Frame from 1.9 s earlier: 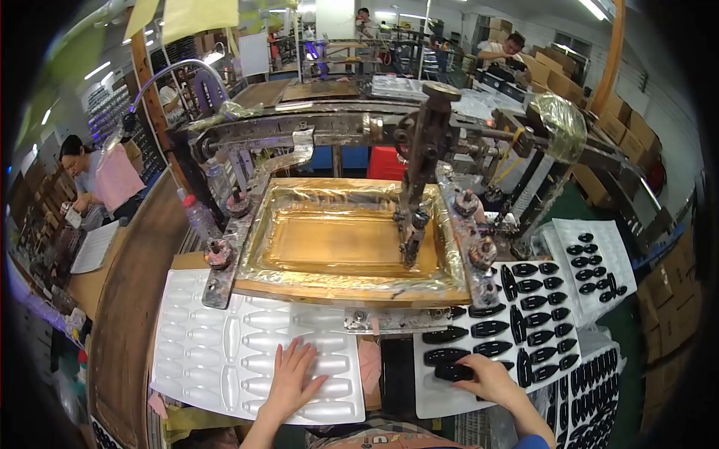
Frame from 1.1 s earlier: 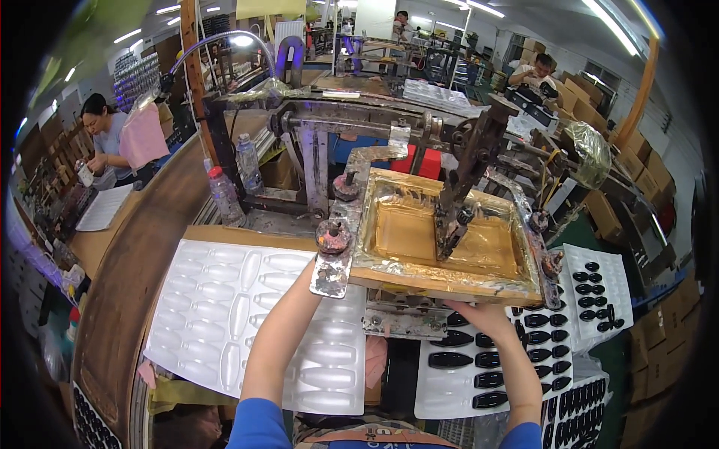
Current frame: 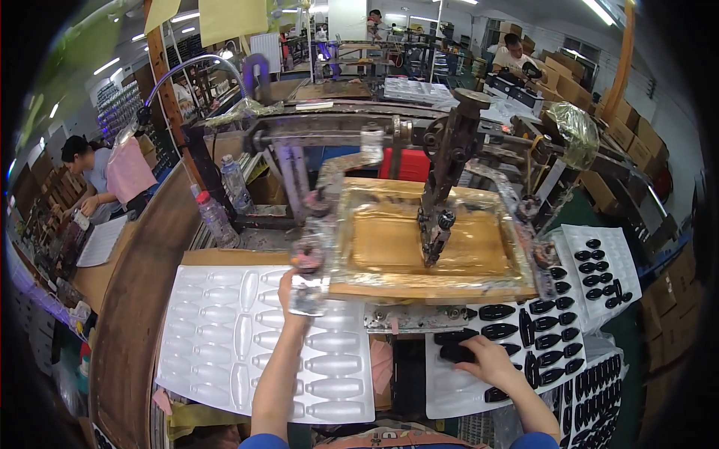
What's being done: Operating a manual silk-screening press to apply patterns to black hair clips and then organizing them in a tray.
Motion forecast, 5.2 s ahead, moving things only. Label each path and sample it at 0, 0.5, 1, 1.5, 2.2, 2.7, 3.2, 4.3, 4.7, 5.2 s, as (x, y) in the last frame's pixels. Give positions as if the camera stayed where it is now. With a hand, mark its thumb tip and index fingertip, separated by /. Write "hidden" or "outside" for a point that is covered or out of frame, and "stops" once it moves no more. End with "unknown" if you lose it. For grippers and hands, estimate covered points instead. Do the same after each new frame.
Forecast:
black hair clip: hidden hidden (323, 274) (334, 303) stops
black hair clip: (456, 352) (495, 308) hidden hidden hidden (333, 314) (334, 322) stops
black hair clip: (454, 337) (454, 337) (454, 337) (451, 337) hidden hidden hidden (334, 339) stops
black hair clip: (459, 316) (459, 316) hidden hidden hidden hidden (499, 308) (499, 307) (499, 307) (511, 318)
left hand: (302, 280)/(300, 271) (328, 254)/(328, 243) (290, 266)/(293, 266) (309, 291)/(307, 288) (312, 242)/(310, 232) (307, 306)/(308, 307) (334, 286)/(333, 270) (307, 329)/(311, 335) (297, 327)/(293, 331) (386, 106)/(398, 130)
right hand: (460, 367)/(467, 346) (476, 322)/(485, 287) (432, 313)/(437, 287) (455, 349)/(462, 330) (428, 308)/(433, 283) (459, 321)/(462, 304) (488, 321)/(500, 290) (491, 298)/(495, 282) (502, 312)/(508, 289) (508, 336)/(521, 305)

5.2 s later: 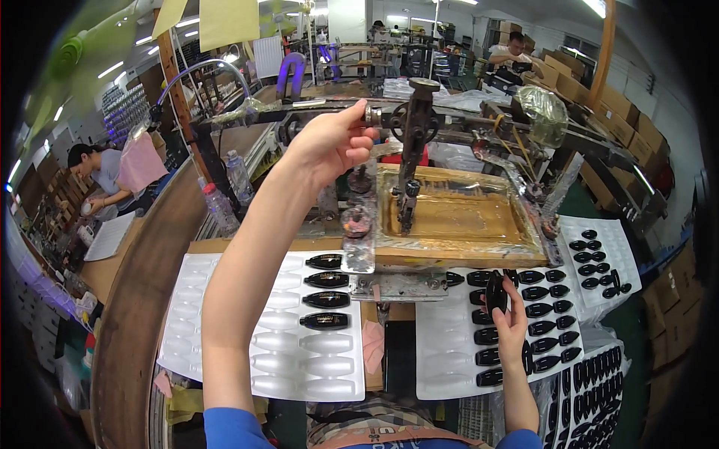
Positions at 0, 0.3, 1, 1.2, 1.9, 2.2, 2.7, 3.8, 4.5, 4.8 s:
black hair clip: (495, 294) (491, 285) hidden hidden hidden hidden (304, 310) (323, 337) stops
black hair clip: (452, 278) (452, 278) hidden hidden hidden hidden hidden hidden (314, 359) (326, 361)
left hand: (364, 98)/(374, 117) (362, 97)/(371, 110) (359, 98)/(373, 125) (364, 342)/(377, 307) (310, 267)/(314, 256) (347, 240)/(348, 228) (272, 298)/(273, 294) (358, 256)/(360, 244) (284, 351)/(285, 349) (300, 359)/(302, 362)
right hand: (494, 313)/(506, 283) (486, 298)/(500, 271) (395, 285)/(400, 253) (416, 274)/(419, 255) (461, 292)/(469, 270) (456, 281)/(465, 249) (425, 288)/(430, 271) (460, 282)/(464, 264) (408, 294)/(416, 271) (481, 306)/(489, 277)

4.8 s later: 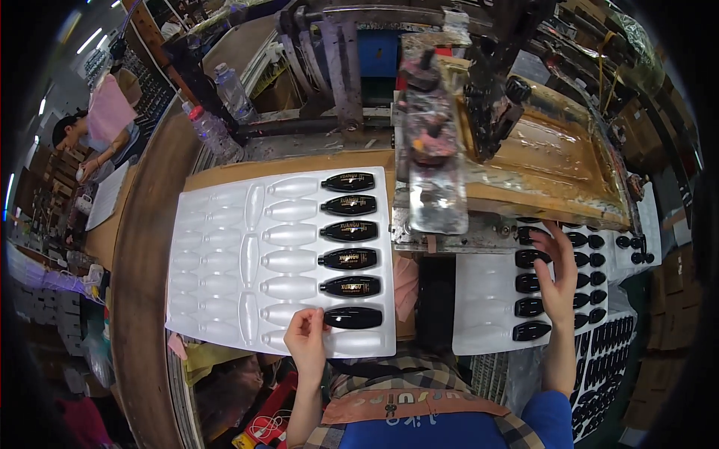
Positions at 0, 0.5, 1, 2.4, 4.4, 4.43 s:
left hand: (320, 312)/(322, 314) (325, 305)/(316, 314) (329, 359)/(313, 314) (339, 150)/(344, 145) (359, 116)/(369, 112) (344, 119)/(351, 117)
right hand: (540, 260)/(552, 225) (546, 282)/(549, 258) (529, 346)/(538, 326) (451, 223)/(457, 187) (464, 221)/(470, 187) (459, 221)/(465, 188)

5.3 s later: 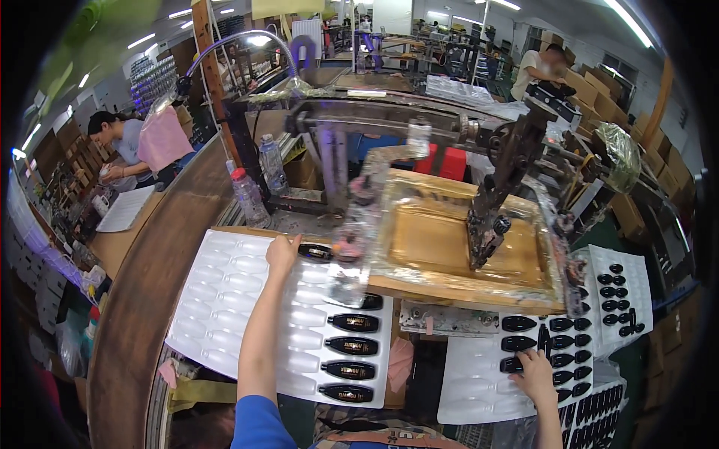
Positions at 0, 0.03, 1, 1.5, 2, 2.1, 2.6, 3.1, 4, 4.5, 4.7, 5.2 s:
black hair clip: hidden hidden (312, 267) (302, 274) (314, 284) stops
black hair clip: (513, 365) (511, 364) hidden hidden hidden hidden (301, 288) (315, 298) (308, 302) stops
black hair clip: (518, 343) (518, 343) (515, 344) (513, 344) hidden hidden hidden hidden (302, 305) (308, 320) (302, 322) (302, 322)
black hair clip: (518, 323) (518, 323) (518, 323) (518, 323) (514, 323) (514, 323) (510, 323) (524, 322) hidden hidden hidden (357, 264)
black hair clip: hidden hidden hidden hidden hidden hidden hidden hidden (516, 311) (531, 301) (536, 297) hidden
left hand: (295, 237)/(286, 245) (287, 238)/(278, 244) (294, 237)/(296, 243) (287, 263)/(282, 266) (389, 224)/(386, 212) (385, 222)/(383, 212) (277, 273)/(279, 278) (306, 272)/(303, 260) (272, 287)/(274, 286) (292, 292)/(286, 286) (378, 278)/(377, 259) (332, 249)/(335, 243)
right hand: (514, 377)/(520, 356) (513, 375)/(519, 355) (471, 315)/(478, 294) (517, 357)/(524, 336) (497, 316)/(510, 283) (474, 309)/(482, 278) (505, 312)/(510, 297) (522, 338)/(532, 318) (510, 302)/(514, 287) (524, 318)/(530, 303) (518, 323)/(529, 297) (445, 312)/(452, 287)

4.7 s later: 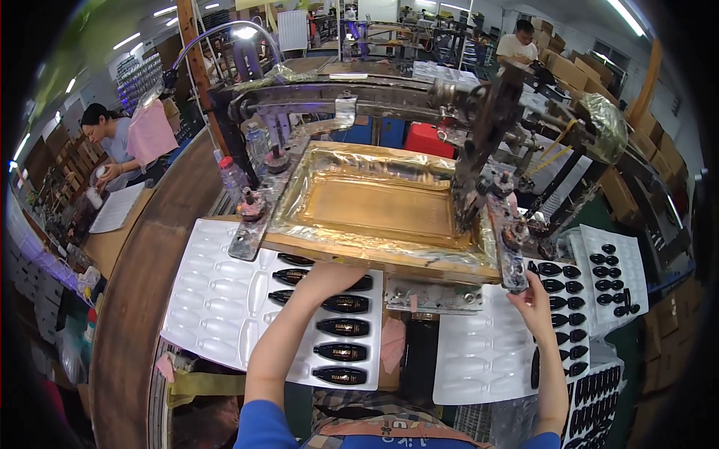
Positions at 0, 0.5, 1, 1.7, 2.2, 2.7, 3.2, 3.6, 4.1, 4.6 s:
black hair clip: hidden (341, 236) (285, 314) stops
black hair clip: (528, 273) hidden hidden hidden (286, 316) (281, 345) stops
black hair clip: hidden hidden hidden hidden hidden hidden hidden hidden (272, 356) (280, 368)
left hand: (366, 256)/(365, 237) (320, 228)/(324, 222) (259, 308)/(260, 309) (366, 238)/(366, 228) (256, 299)/(260, 299) (258, 329)/(260, 340) (338, 273)/(334, 266) (376, 220)/(381, 209) (244, 345)/(244, 338) (253, 366)/(253, 361)
right hand: (512, 301)/(522, 275) (436, 289)/(442, 264) (503, 277)/(503, 267) (495, 295)/(500, 269) (488, 293)/(494, 270) (535, 284)/(541, 276) (541, 284)/(542, 272) (465, 284)/(470, 261) (470, 292)/(477, 276) (552, 313)/(555, 299)

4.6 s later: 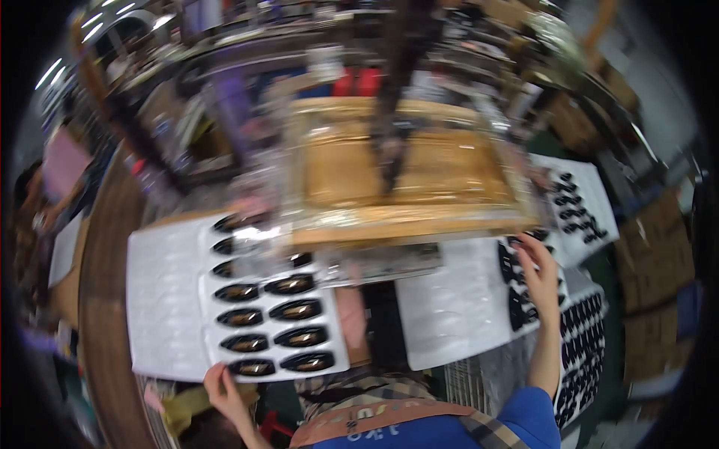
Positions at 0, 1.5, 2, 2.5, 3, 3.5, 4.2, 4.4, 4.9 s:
black hair clip: hidden (178, 241) (189, 240) (183, 247) (175, 258) stops
black hair clip: (508, 260) hidden hidden hidden hidden (179, 296) (188, 299) stops
black hair clip: (517, 310) hidden (517, 317) (529, 288) hidden hidden hidden hidden hidden
black hair clip: hidden hidden hidden hidden hidden (537, 327) (539, 315) (543, 312) (477, 248)
left hand: (225, 373)/(223, 367) (171, 241)/(173, 235) (197, 258)/(192, 256) (224, 249)/(217, 236) (297, 178)/(301, 174) (170, 296)/(175, 299) (196, 309)/(190, 307) (198, 307)/(189, 302) (309, 199)/(306, 183)
right hand: (522, 255)/(523, 240) (390, 257)/(394, 228) (512, 290)/(522, 267) (526, 297)/(535, 280) (407, 247)/(412, 211) (439, 255)/(446, 224) (528, 319)/(546, 305) (539, 312)/(547, 303) (471, 259)/(478, 229)

